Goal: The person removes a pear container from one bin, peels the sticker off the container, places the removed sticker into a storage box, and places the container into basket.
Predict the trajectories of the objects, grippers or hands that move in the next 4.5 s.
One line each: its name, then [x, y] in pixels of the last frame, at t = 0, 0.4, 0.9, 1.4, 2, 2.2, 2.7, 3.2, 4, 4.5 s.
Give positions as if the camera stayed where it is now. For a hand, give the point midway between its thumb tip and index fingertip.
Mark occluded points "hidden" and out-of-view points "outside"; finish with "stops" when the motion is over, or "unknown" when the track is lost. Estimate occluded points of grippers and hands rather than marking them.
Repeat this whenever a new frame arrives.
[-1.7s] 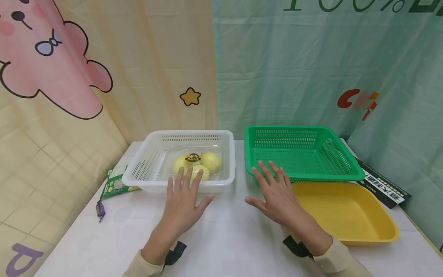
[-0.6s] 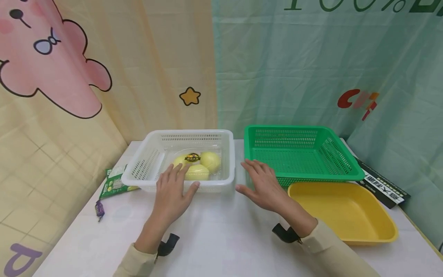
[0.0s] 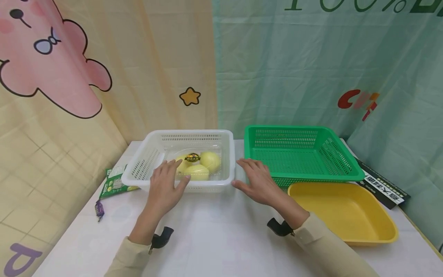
left hand: [182, 169] [177, 165] [170, 159] [163, 157] unknown
right hand: [233, 172] [231, 171] [229, 170] [227, 170] stops

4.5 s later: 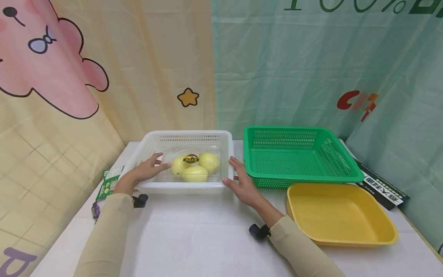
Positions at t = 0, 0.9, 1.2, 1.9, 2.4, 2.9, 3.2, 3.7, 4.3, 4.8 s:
clear plastic container of pears: [192, 164] [191, 164] [192, 164] [193, 162] [194, 161] [194, 160] [194, 159] [194, 159] [193, 159] [187, 151]
black and gold sticker: [191, 158] [191, 158] [191, 158] [193, 155] [194, 155] [195, 153] [196, 153] [195, 153] [194, 153] [186, 142]
left hand: [164, 159] [167, 160] [168, 161] [167, 156] [169, 153] [169, 150] [170, 149] [169, 148] [165, 147] [154, 138]

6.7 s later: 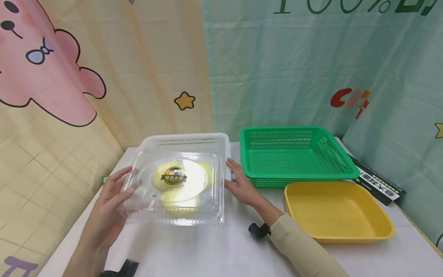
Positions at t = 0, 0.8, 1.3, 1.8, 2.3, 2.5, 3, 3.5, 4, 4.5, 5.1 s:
clear plastic container of pears: [177, 185] [185, 221] [191, 235] [198, 236] [204, 235] [206, 234] [212, 234] [218, 235] stops
black and gold sticker: [174, 176] [182, 210] [188, 225] [196, 228] [201, 226] [204, 226] [209, 226] [215, 226] stops
left hand: [129, 177] [136, 211] [146, 225] [158, 228] [165, 228] [168, 228] [175, 230] [181, 232] [182, 231] stops

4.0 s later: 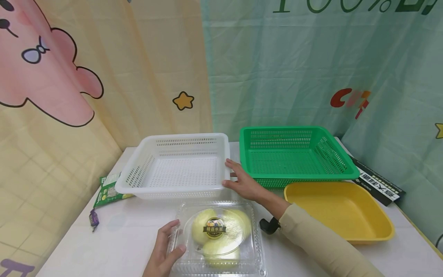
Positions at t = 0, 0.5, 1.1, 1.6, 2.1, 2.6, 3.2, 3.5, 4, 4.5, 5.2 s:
clear plastic container of pears: [217, 236] [218, 235] [219, 236] [222, 232] [225, 230] stops
black and gold sticker: [215, 228] [215, 227] [214, 227] [219, 223] [221, 219] stops
left hand: [181, 233] [182, 230] [182, 230] [186, 227] [189, 222] stops

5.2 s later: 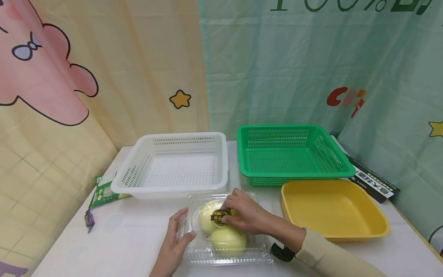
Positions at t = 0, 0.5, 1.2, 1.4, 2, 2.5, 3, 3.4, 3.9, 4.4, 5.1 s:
black and gold sticker: [220, 217] [222, 213] [246, 200] [259, 195] [291, 192] [305, 193] [314, 198] [318, 204] [320, 209] stops
right hand: [220, 220] [223, 218] [247, 202] [260, 198] [292, 195] [306, 196] [316, 200] [320, 206] [321, 211] [321, 214] [318, 210]

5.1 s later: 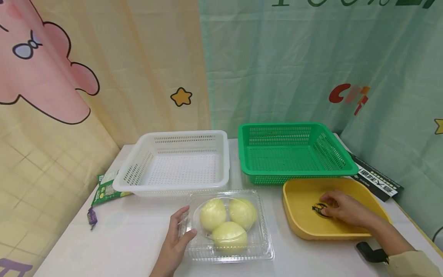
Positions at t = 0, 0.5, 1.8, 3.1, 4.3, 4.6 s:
right hand: [321, 209] [326, 200] [345, 161] [343, 159] unknown

